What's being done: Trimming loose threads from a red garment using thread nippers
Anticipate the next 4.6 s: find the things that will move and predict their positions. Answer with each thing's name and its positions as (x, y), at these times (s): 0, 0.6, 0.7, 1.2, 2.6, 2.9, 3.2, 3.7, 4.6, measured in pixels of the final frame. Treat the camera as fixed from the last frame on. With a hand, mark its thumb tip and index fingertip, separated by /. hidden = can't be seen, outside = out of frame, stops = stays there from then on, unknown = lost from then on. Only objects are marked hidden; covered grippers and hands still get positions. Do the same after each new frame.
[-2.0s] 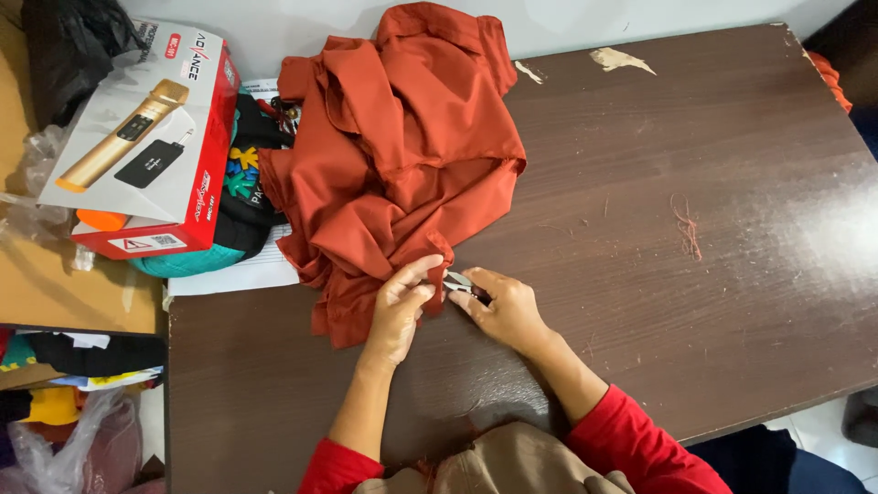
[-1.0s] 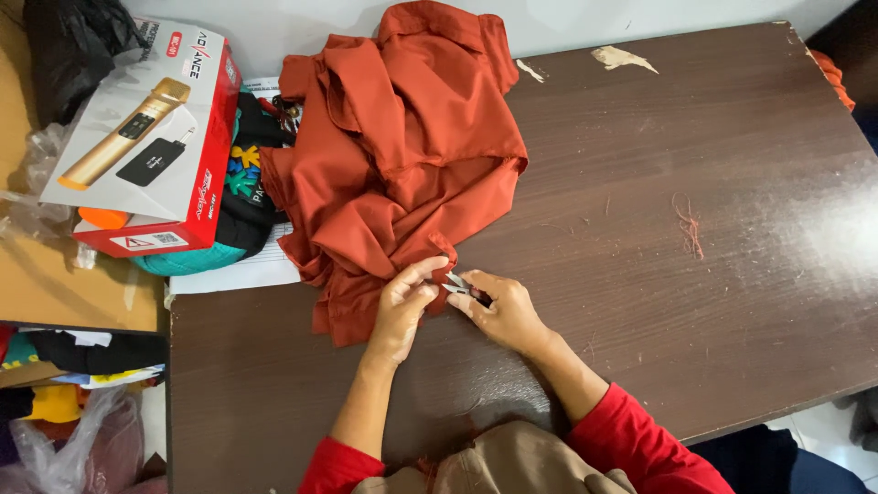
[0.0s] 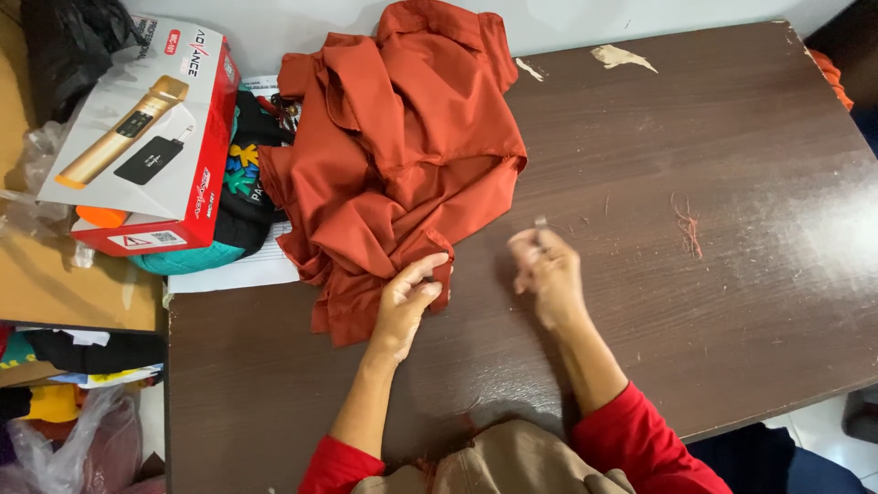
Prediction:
metal thread nippers: (540, 235) (489, 271) (505, 253) (504, 252) (492, 265) (502, 259) (494, 263) (492, 268) (501, 263)
left hand: (441, 286)/(442, 254) (439, 280)/(442, 251) (450, 282)/(448, 257) (457, 284)/(456, 285) (453, 291)/(459, 277) (446, 297)/(452, 278) (449, 287)/(450, 274) stops
right hand: (516, 240)/(512, 238) (461, 279)/(466, 279) (477, 260)/(477, 269) (478, 260)/(482, 269) (462, 276)/(464, 272) (469, 269)/(474, 270) (466, 273)/(471, 273) (460, 281)/(463, 275) (473, 267)/(467, 268)

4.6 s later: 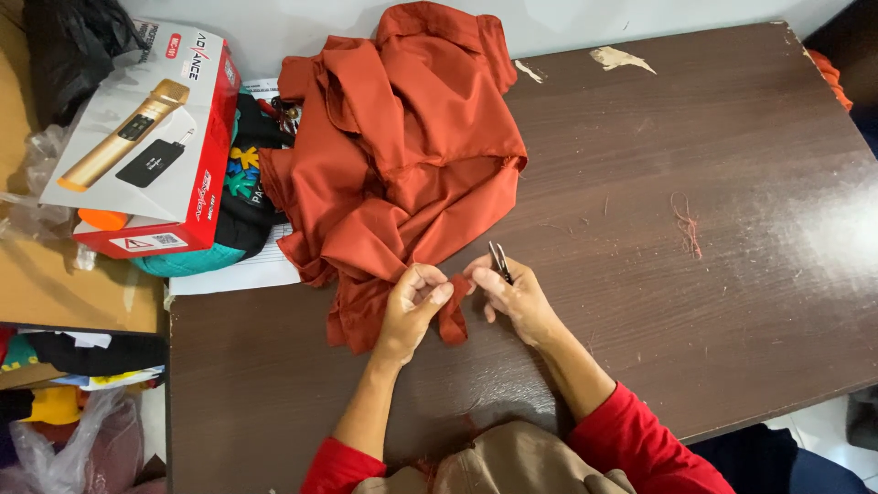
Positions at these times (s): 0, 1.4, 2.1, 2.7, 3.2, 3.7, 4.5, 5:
metal thread nippers: (501, 263) (493, 268) (586, 227) (491, 268) (461, 309) (454, 311) (465, 315) (584, 226)
left hand: (450, 285)/(444, 278) (417, 270)/(447, 288) (446, 279)/(445, 276) (424, 266)/(425, 264) (405, 262)/(406, 260) (401, 262)/(403, 260) (402, 264)/(404, 262) (441, 270)/(440, 266)
right hand: (473, 268)/(467, 268) (469, 275)/(466, 277) (555, 236)/(550, 230) (471, 280)/(461, 277) (447, 332)/(443, 327) (450, 331)/(465, 320) (451, 336)/(446, 346) (560, 227)/(553, 219)

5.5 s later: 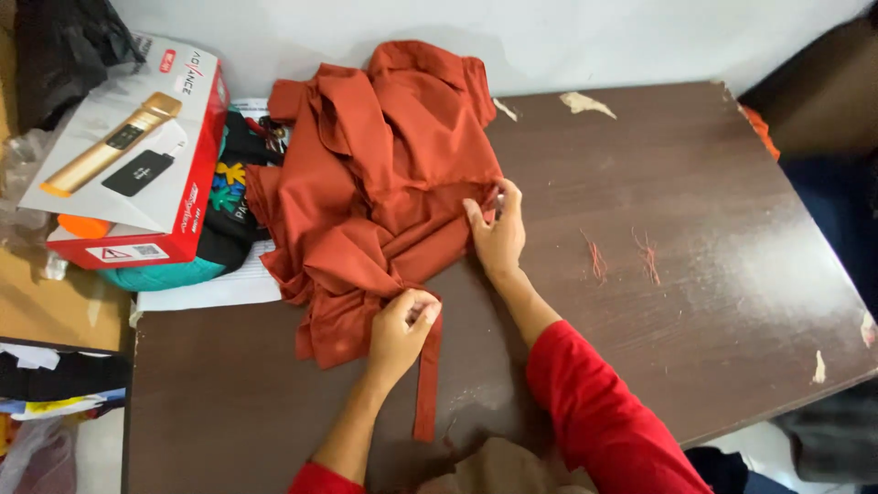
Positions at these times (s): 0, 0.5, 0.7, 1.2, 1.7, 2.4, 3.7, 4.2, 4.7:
rust-red garment: (380, 199) (381, 200) (388, 196) (386, 194) (389, 188) (390, 195) (385, 176) (327, 69) (357, 208)
metal thread nippers: (498, 203) (634, 229) (593, 235) (453, 300) (434, 296) (537, 264) (516, 119) (508, 184) (500, 245)
left hand: (440, 305)/(437, 300) (398, 294)/(400, 284) (386, 283)/(391, 280) (403, 286)/(405, 281) (408, 293)/(410, 277) (407, 292)/(417, 278) (316, 121)/(319, 118) unknown
right hand: (465, 201)/(498, 179) (631, 220)/(627, 218) (565, 229)/(561, 240) (436, 303)/(433, 301) (438, 306)/(433, 283) (513, 264)/(510, 254) (507, 130)/(505, 122) outside (477, 253)/(480, 248)

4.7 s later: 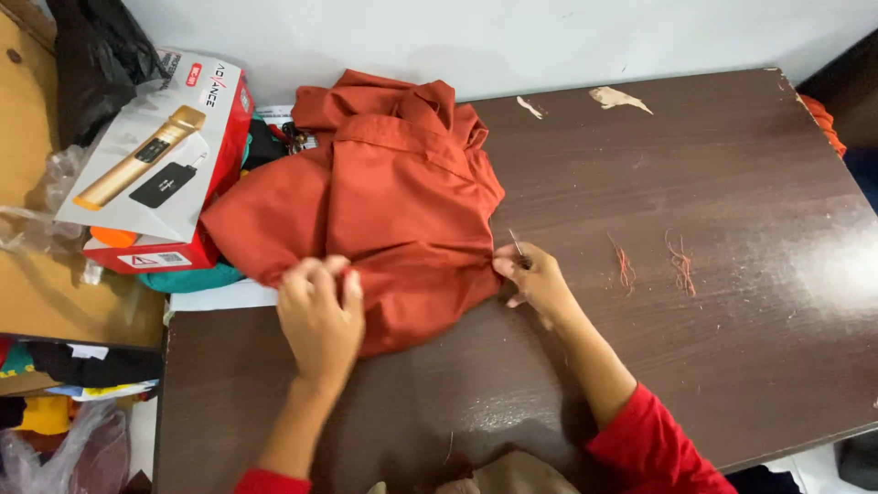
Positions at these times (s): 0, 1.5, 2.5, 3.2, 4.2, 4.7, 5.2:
metal thread nippers: (520, 250) (495, 279) (458, 316) (476, 283) (526, 283) (510, 291) (534, 286)
left hand: (357, 275)/(344, 267) (425, 291)/(429, 285) (426, 292)/(430, 290) (430, 293)/(433, 290) (458, 326)/(473, 302) (505, 301)/(507, 281) (479, 307)/(477, 279)
right hand: (495, 258)/(499, 253) (494, 271)/(473, 284) (455, 299)/(442, 316) (447, 297)/(452, 282) (510, 284)/(505, 280) (498, 294)/(502, 283) (512, 285)/(515, 277)

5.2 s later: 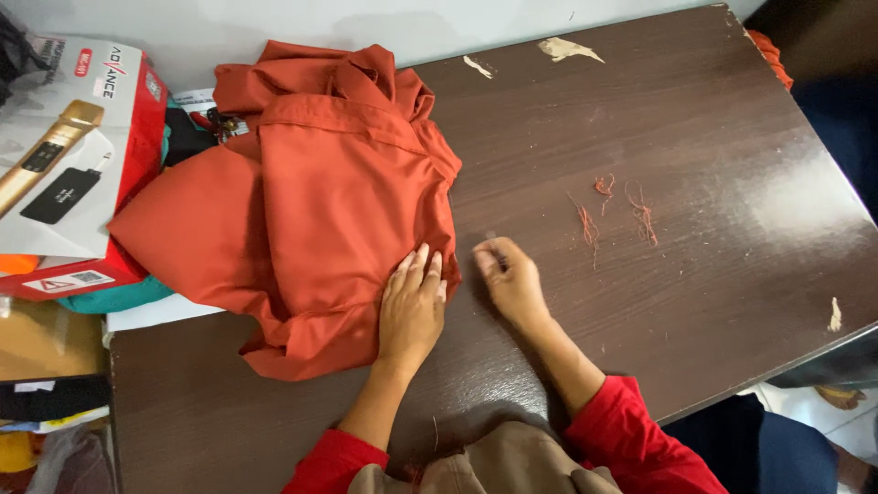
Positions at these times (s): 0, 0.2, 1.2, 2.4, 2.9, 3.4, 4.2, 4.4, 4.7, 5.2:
metal thread nippers: (498, 254) (456, 269) (482, 268) (457, 283) (474, 268) (534, 236) (465, 196) (475, 213) (481, 233) (450, 284)
left hand: (444, 283)/(439, 255) (445, 284)/(438, 255) (443, 285)/(439, 257) (431, 273)/(432, 267) (424, 269)/(427, 263) (424, 271)/(424, 266) (423, 275)/(421, 270) (400, 273)/(400, 269) (377, 274)/(377, 272) (426, 263)/(434, 260)
right hand: (476, 256)/(478, 247) (457, 277)/(461, 264) (468, 275)/(467, 272) (456, 292)/(448, 269) (457, 274)/(462, 246) (513, 233)/(509, 236) (448, 203)/(445, 202) (460, 222)/(453, 221) (461, 241)/(456, 243) (427, 290)/(427, 281)

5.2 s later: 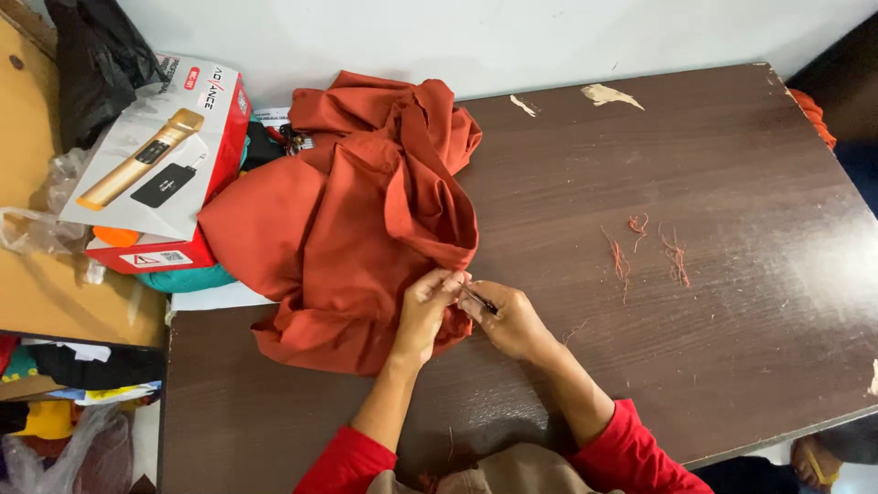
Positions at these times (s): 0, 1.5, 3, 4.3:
metal thread nippers: (480, 299) (526, 247) (547, 272) (505, 259)
left hand: (459, 278)/(468, 276) (444, 284)/(451, 285) (464, 300)/(461, 275) (469, 287)/(464, 268)
right hand: (459, 303)/(459, 294) (495, 253)/(501, 254) (532, 267)/(525, 255) (486, 263)/(489, 263)

